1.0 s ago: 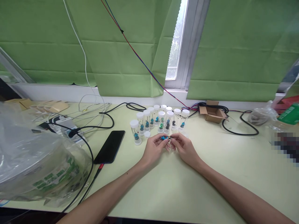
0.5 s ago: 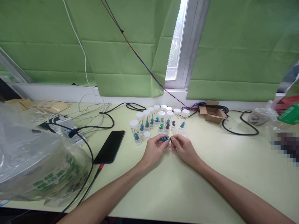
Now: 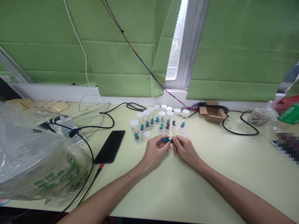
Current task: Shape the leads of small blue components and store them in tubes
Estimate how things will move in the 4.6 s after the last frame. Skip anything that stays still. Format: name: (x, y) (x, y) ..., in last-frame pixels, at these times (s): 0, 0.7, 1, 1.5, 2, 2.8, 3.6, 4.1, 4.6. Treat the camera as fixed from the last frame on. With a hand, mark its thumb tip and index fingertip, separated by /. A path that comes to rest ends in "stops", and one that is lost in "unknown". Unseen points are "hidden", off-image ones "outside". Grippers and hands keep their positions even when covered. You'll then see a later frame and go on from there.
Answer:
right hand: (172, 137)/(175, 148) (172, 139)/(171, 140) (172, 140)/(171, 140) (173, 138)/(174, 146) (174, 136)/(177, 149) (172, 140)/(172, 142) (174, 138)/(177, 149) (175, 137)/(178, 152) (172, 140)/(173, 141)

